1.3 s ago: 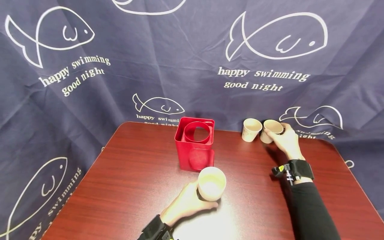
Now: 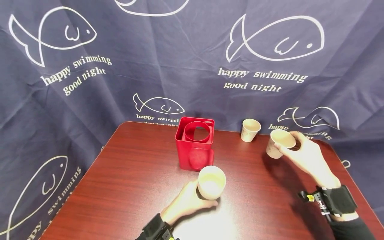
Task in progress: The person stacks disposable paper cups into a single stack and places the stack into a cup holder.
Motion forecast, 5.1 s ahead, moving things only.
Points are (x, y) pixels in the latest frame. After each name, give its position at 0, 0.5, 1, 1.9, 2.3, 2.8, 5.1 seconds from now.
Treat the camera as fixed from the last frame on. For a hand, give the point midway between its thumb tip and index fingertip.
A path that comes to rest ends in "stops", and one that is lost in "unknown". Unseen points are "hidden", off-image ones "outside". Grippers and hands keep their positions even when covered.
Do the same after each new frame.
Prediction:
stack of paper cups: (211, 184) (211, 184) (212, 184) (211, 184) (211, 184) (210, 187) (209, 194)
beige paper cup: (280, 143) (281, 144) (274, 148) (255, 155) (242, 159) (230, 164) hidden
right hand: (282, 142) (282, 143) (271, 148) (256, 156) (243, 160) (230, 165) unknown

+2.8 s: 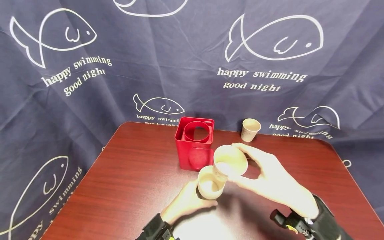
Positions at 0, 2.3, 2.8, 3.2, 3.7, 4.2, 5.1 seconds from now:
beige paper cup: (229, 163) hidden hidden hidden (211, 180) stops

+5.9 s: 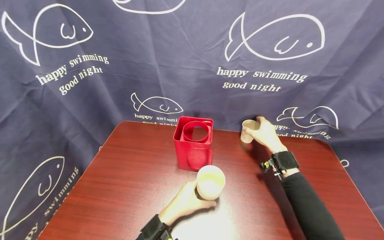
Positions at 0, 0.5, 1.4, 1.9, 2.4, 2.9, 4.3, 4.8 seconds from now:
beige paper cup: (249, 131) (248, 132) (248, 135) (249, 143) (249, 150) (245, 155) (218, 165) (214, 173)
right hand: (251, 123) (249, 125) (249, 130) (250, 139) (248, 147) (244, 153) (215, 166) (209, 174)

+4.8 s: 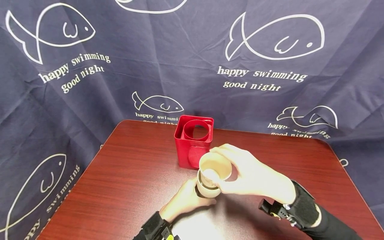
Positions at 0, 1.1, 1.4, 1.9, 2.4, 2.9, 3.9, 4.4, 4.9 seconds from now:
stack of paper cups: (208, 191) (209, 188) (209, 188) (209, 187) (216, 185) (234, 173) (252, 166) stops
beige paper cup: (214, 170) (212, 176) (212, 177) (211, 177) (218, 176) (236, 166) (256, 160) stops
left hand: (213, 194) (212, 193) (212, 194) (212, 194) (219, 191) (231, 179) (248, 173) (237, 181) (215, 186)
right hand: (209, 171) (206, 183) (205, 184) (206, 181) (213, 178) (233, 166) (254, 158) (257, 160) (262, 162)

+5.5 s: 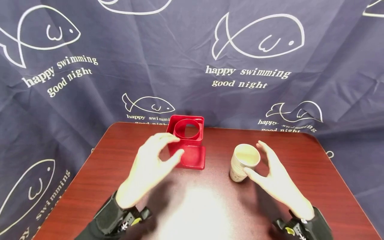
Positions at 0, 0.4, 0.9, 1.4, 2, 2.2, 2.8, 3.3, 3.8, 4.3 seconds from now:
stack of paper cups: (243, 164) (243, 164) (243, 163) (243, 163) (240, 149) (237, 135) (225, 104) (197, 104) (189, 117) (188, 124)
beige paper cup: (247, 156) (247, 156) (246, 156) (246, 156) (244, 140) (241, 125) (229, 90) (202, 89) (190, 106) (189, 115)
left hand: (178, 148) (164, 129) (166, 131) (165, 131) (163, 133) stops
right hand: (251, 157) (248, 154) (245, 154) (245, 155) (242, 138) (239, 124) (225, 88) (197, 88) (185, 106) (184, 115)

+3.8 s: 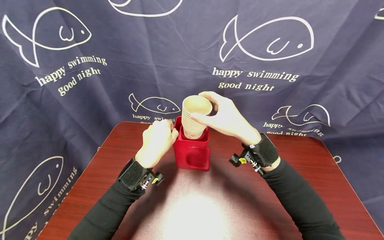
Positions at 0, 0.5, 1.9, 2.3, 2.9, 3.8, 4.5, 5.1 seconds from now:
stack of paper cups: (196, 118) (194, 124) (193, 140) (194, 142) (194, 142) (194, 142) (194, 142) (195, 139)
beige paper cup: (197, 107) (195, 116) (193, 132) stops
left hand: (168, 133) (168, 133) (169, 134) (173, 130) (180, 140) (176, 144) (173, 142) (176, 141)
right hand: (192, 107) (191, 116) (195, 128) (206, 141) (210, 160) (204, 169) (202, 169) (204, 166)

